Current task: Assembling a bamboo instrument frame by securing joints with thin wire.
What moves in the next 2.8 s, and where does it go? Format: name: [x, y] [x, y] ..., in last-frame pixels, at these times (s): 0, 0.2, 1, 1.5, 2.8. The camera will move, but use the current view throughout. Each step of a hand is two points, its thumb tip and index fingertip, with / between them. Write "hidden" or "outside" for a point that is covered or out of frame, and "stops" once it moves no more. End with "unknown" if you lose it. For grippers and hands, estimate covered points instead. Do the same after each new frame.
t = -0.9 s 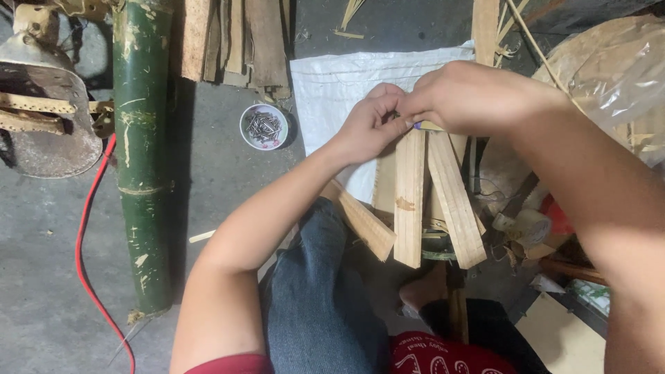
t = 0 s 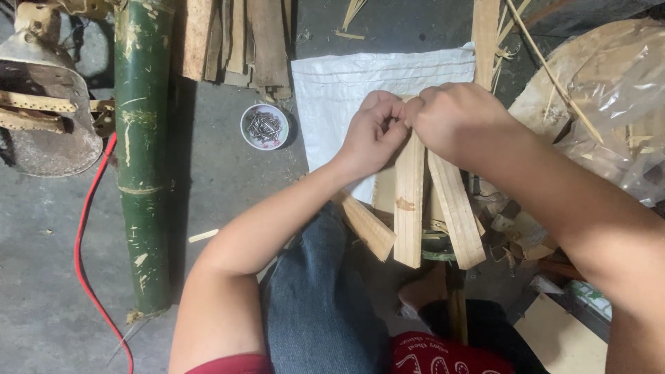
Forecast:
left hand: [402, 121]/[406, 121] [403, 121]/[407, 121] [412, 113]/[418, 113] [408, 122]/[407, 124] [413, 143]/[408, 147]
right hand: [424, 112]/[435, 125] [420, 112]/[430, 127] [425, 112]/[438, 124] [432, 107]/[445, 126] [429, 110]/[430, 110]

